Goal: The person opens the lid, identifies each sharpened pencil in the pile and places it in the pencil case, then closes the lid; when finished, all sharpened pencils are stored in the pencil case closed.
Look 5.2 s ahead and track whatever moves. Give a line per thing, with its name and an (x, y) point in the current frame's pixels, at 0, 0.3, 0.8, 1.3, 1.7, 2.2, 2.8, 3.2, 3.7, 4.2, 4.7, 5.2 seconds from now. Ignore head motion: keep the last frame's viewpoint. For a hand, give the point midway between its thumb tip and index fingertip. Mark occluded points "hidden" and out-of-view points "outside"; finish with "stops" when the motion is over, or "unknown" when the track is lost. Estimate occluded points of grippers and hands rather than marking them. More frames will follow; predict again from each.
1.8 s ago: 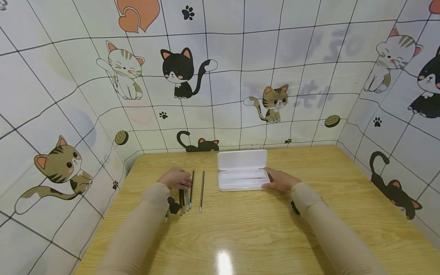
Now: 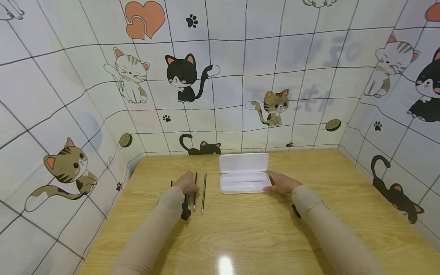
dark pencil with eraser: (195, 192) (196, 190) (195, 188) (194, 186) (193, 183) (193, 177) (195, 171) (194, 163) (194, 160) (193, 159) (197, 157) (202, 157)
left hand: (198, 183) (199, 181) (199, 179) (198, 176) (197, 172) (196, 166) (197, 160) (197, 157) (197, 155) (196, 154) (199, 153) (204, 153)

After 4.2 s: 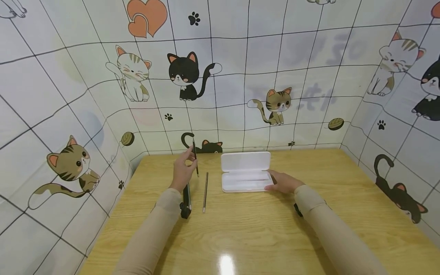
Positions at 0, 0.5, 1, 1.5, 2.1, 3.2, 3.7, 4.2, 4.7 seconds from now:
dark pencil with eraser: (195, 157) (199, 156) (204, 156) (208, 154) (217, 156) (226, 162) (229, 162) (238, 161) (248, 170)
left hand: (198, 153) (201, 152) (206, 151) (210, 150) (219, 152) (230, 158) (233, 160) (241, 163) (249, 172)

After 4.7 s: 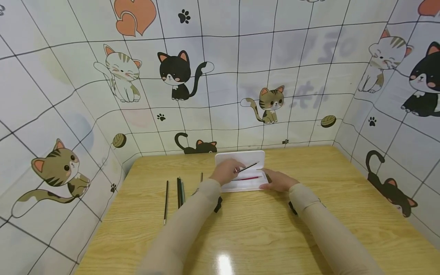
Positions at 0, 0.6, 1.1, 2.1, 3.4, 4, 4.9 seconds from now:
left hand: (244, 171) (246, 174) (236, 169) (208, 164) (194, 165) (200, 168) (196, 185)

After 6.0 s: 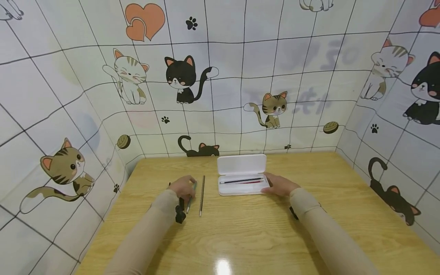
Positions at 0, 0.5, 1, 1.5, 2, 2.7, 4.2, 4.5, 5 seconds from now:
light blue pencil: (191, 198) (191, 194) (191, 190) (191, 184) (193, 179) (195, 174) (207, 164) (212, 163) (220, 163)
left hand: (198, 189) (197, 185) (196, 180) (196, 172) (197, 169) (199, 165) (212, 157) (216, 157) (224, 157)

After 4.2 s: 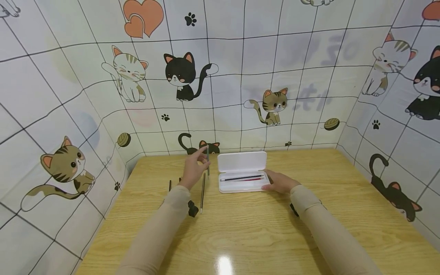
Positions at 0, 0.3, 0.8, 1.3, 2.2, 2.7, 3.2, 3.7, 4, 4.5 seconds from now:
light blue pencil: (208, 161) (213, 161) (220, 161) (223, 162) (229, 163) (237, 166) (241, 176) stops
left hand: (212, 154) (217, 154) (224, 155) (228, 157) (236, 161) (242, 166) (243, 169) (238, 167) (228, 168) (215, 167)

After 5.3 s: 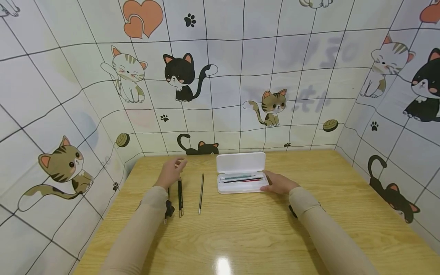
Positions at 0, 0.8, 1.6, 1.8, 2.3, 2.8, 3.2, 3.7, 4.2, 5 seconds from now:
black pencil: (181, 197) (181, 197) (192, 196) (192, 196) (192, 196) (192, 196) (191, 195) (190, 193) (189, 190) (187, 187)
left hand: (189, 160) (187, 161) (200, 166) (197, 172) (199, 185) (198, 186) (197, 186) (196, 183) (195, 181) (194, 175)

